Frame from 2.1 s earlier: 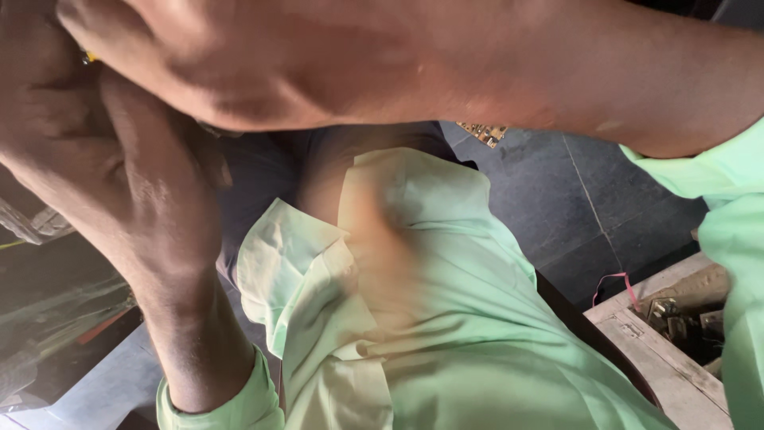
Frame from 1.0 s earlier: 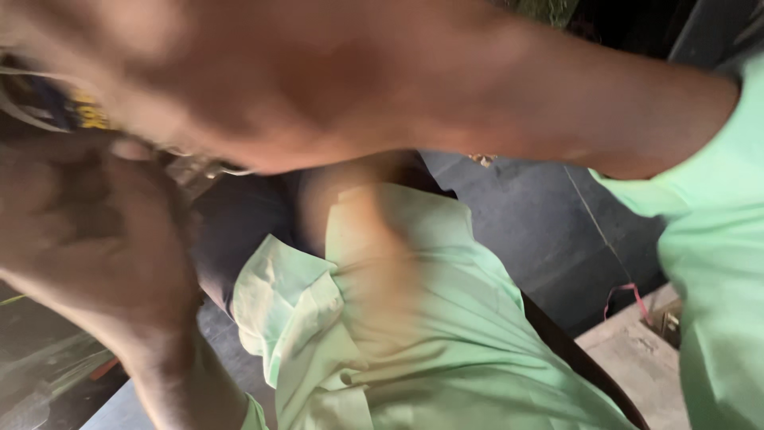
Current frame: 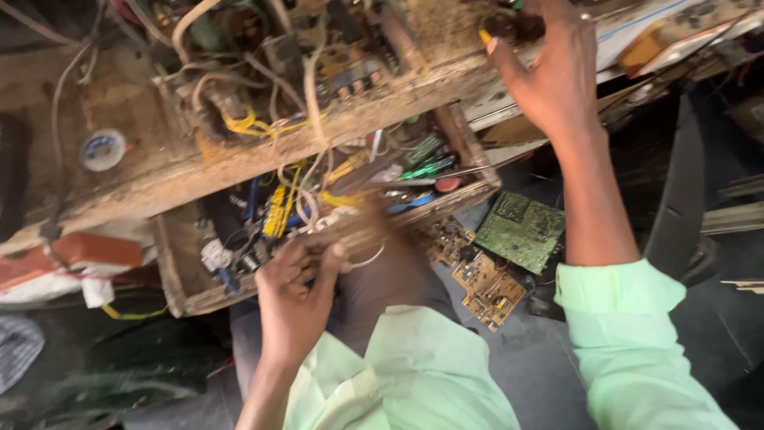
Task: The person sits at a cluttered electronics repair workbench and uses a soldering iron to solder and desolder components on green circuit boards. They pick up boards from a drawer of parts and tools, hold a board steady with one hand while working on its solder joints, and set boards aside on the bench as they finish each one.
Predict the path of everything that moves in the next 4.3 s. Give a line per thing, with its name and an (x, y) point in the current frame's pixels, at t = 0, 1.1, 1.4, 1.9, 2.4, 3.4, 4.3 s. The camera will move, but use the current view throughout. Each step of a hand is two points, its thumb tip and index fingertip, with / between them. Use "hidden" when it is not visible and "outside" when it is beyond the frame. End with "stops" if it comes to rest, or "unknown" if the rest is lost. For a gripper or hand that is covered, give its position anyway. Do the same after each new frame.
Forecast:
small round yellow flux tin: (500, 32) (348, 249) (344, 251) (389, 194) (461, 35) stops
small rectangular green circuit board: (320, 238) (337, 229) (337, 230) (354, 236) (327, 216) (336, 223) (335, 225)
left hand: (337, 254)/(335, 244) (349, 249)/(346, 246) (346, 250)/(344, 244) (332, 256)/(331, 249) (314, 231)/(310, 223) (313, 272)/(293, 242) (328, 261)/(322, 252)
right hand: (508, 49)/(531, 17) (375, 264)/(387, 212) (372, 264)/(380, 217) (403, 209)/(431, 164) (446, 97)/(463, 71) (369, 216)/(365, 209) (368, 219)/(362, 206)

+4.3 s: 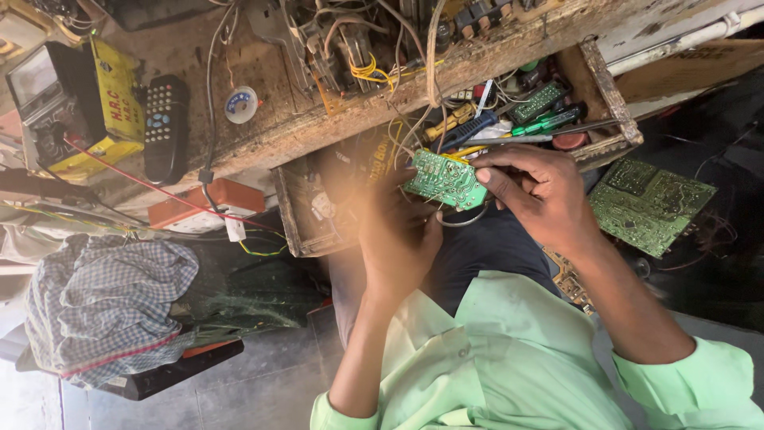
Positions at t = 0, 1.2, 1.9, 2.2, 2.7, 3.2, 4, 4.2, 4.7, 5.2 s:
left hand: (436, 217)/(432, 207) (436, 211)/(425, 214) (441, 213)/(433, 206) (440, 216)/(434, 207) (441, 215)/(435, 207) (442, 216)/(436, 207) (442, 216)/(436, 207) (442, 216)/(436, 207) (442, 215)/(436, 207) (447, 211)/(413, 171)
right hand: (482, 175)/(475, 161) outside outside outside outside outside outside outside outside outside

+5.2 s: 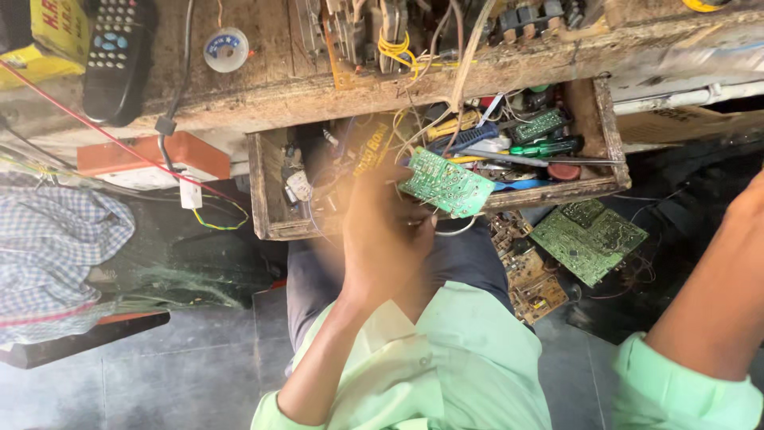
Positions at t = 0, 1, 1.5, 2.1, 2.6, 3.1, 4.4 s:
black-handled soldering iron: (744, 39) (582, 213) (568, 219) (566, 225) stops
left hand: (431, 218)/(405, 170) (430, 219)/(422, 204) (431, 218)/(422, 213) stops
right hand: outside (637, 217)/(628, 212) (613, 232)/(618, 214) (608, 241)/(621, 217) (602, 240)/(616, 214) (601, 247)/(616, 217) (610, 243)/(625, 216)

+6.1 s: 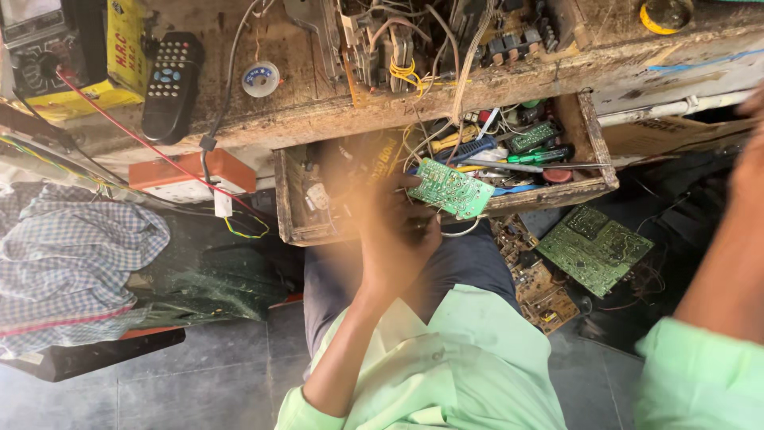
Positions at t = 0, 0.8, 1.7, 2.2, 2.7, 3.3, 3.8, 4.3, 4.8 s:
small square circuit board with white socket: hidden hidden hidden hidden hidden hidden (497, 243) (563, 247) (624, 270)
left hand: (437, 224)/(412, 182) (432, 223)/(430, 202) (421, 220)/(425, 205) (403, 220)/(398, 202) (407, 260)/(405, 249) (412, 323)/(416, 308) (454, 310)/(456, 299) (538, 277)/(536, 237) (607, 284)/(612, 255)
right hand: (756, 48)/(750, 56) (498, 193)/(490, 178) (555, 130)/(558, 112) unknown

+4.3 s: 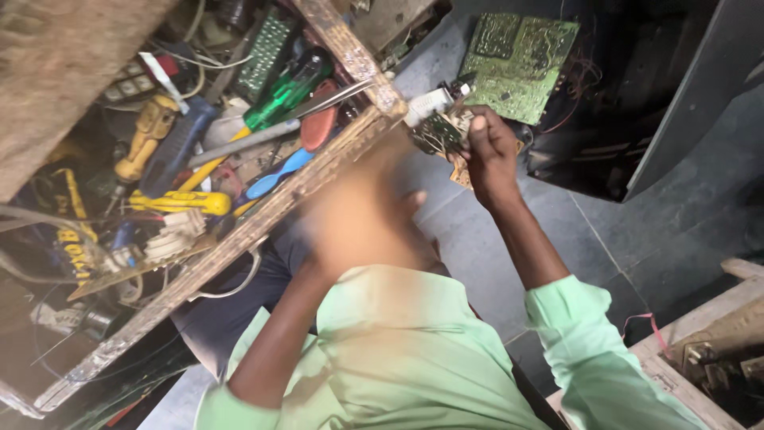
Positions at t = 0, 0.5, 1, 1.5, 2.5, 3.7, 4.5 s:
large brown and green circuit board: (460, 161) (460, 161) (460, 161) hidden hidden hidden (432, 192)
small square circuit board with white socket: (444, 129) (510, 144) (511, 154) (499, 198) (467, 215) (438, 228) (498, 231)
left hand: (419, 199)/(397, 150) (483, 194)/(484, 142) (473, 214)/(482, 157) (509, 265)/(484, 209) (474, 244)/(435, 180) (416, 250)/(420, 235) (459, 267)/(465, 268)
right hand: (478, 118)/(458, 122) (549, 131)/(539, 128) (554, 149)/(546, 148) (569, 181)/(484, 133) (502, 175)/(448, 172) (464, 196)/(458, 182) (524, 249)/(537, 198)

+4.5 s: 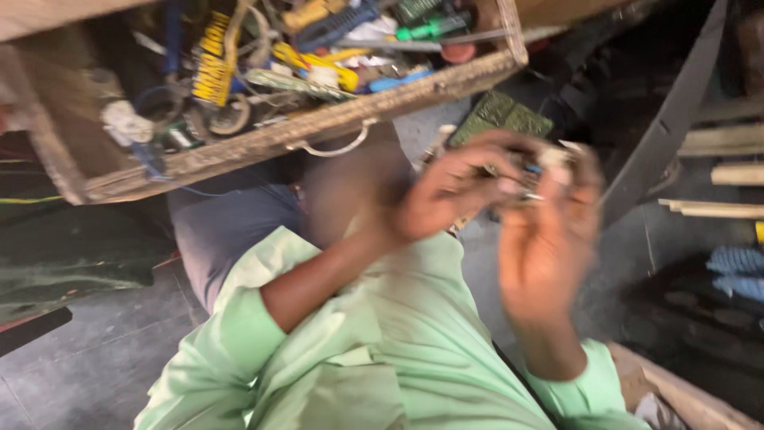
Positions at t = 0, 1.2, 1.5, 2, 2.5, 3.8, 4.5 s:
large brown and green circuit board: (448, 179) (458, 278) (470, 381) (483, 184) (495, 146) (373, 223) (373, 223)
small square circuit board with white socket: (543, 167) (484, 100) hidden (238, 229) (160, 231) (276, 204) (278, 189)
left hand: (505, 191)/(509, 192) outside unknown
right hand: (560, 179)/(570, 155) outside unknown

